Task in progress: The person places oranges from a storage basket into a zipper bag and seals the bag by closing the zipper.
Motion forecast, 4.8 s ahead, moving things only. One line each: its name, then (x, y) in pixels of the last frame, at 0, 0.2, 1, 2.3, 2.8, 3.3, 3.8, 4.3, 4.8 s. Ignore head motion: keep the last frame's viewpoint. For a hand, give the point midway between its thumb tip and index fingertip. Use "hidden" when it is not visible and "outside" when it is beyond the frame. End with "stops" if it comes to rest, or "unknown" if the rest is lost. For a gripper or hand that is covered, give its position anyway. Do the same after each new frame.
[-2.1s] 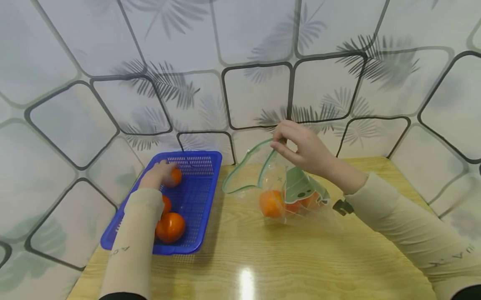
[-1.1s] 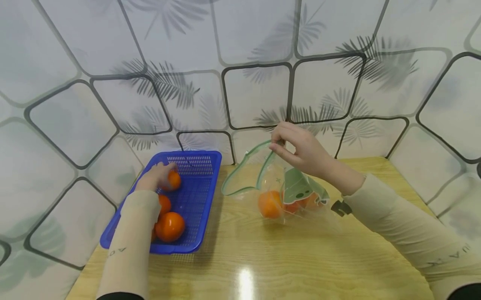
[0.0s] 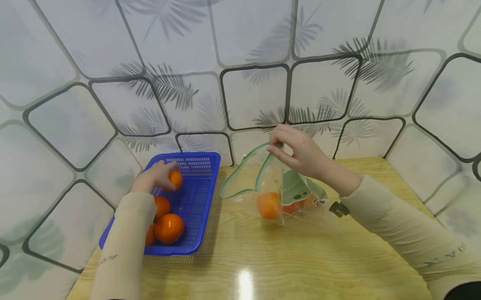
orange: (174, 179) (176, 175) (180, 168) (202, 162) (211, 163) (225, 166) (236, 168) (247, 170) (251, 177)
left hand: (177, 179) (179, 176) (183, 168) (205, 164) (214, 165) (228, 169) (238, 170) (249, 172) (252, 171)
right hand: (271, 150) (270, 150) (268, 150) (269, 150) (270, 150) (268, 149) (268, 145) (269, 142) (273, 138)

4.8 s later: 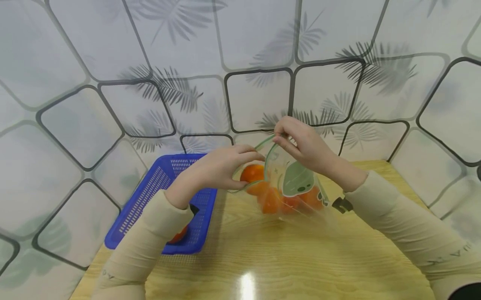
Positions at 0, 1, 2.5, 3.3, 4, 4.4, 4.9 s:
orange: (254, 178) (254, 193) stops
left hand: (255, 172) (245, 171) (194, 189) (180, 207) (180, 222) (183, 229) (184, 229)

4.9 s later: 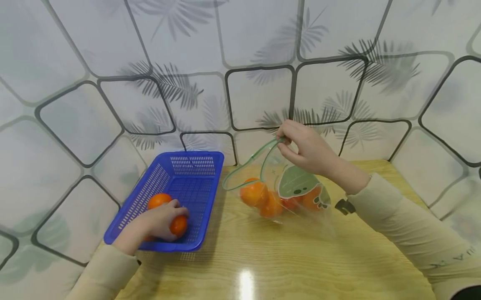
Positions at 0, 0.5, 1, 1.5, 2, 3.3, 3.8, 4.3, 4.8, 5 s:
orange: (177, 224) (180, 218) (181, 206) (183, 198) (191, 187) (231, 162) (245, 165) (250, 168) stops
left hand: (184, 227) (185, 222) (187, 209) (189, 201) (198, 190) (237, 166) (251, 167) (257, 168) (259, 168) (255, 168)

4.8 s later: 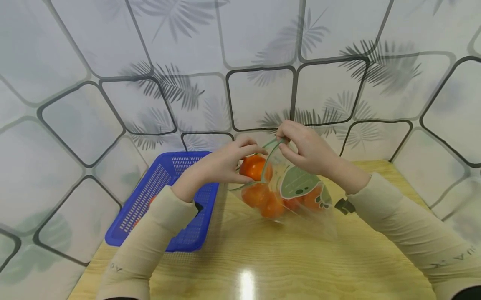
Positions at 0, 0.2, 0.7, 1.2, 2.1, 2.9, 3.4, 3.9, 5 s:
orange: (255, 168) (255, 169) (258, 169) (266, 173) hidden (309, 219) stops
left hand: (260, 169) (256, 168) (256, 167) (255, 168) (254, 166) (221, 177) (207, 181) (194, 185) (178, 189)

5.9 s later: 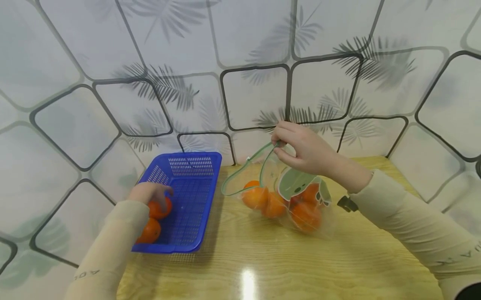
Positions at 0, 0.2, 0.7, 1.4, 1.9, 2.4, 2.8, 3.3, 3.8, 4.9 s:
orange: (159, 207) (161, 206) (165, 198) (179, 180) (191, 172) (211, 169) (225, 169) (239, 171) (250, 175) (258, 176)
left hand: (166, 204) (168, 205) (171, 196) (185, 182) (198, 173) (217, 170) (231, 171) (244, 172) (255, 176) (245, 175)

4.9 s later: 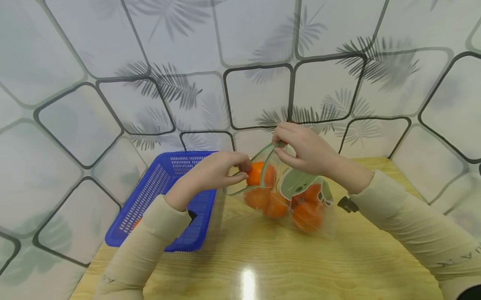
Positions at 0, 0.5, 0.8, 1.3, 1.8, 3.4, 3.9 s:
orange: (138, 224) (138, 224) (138, 224) (138, 224) (138, 224) (152, 230) (152, 229)
left hand: (248, 174) (225, 177) (211, 178) (196, 180) (182, 191) (158, 225) (154, 230)

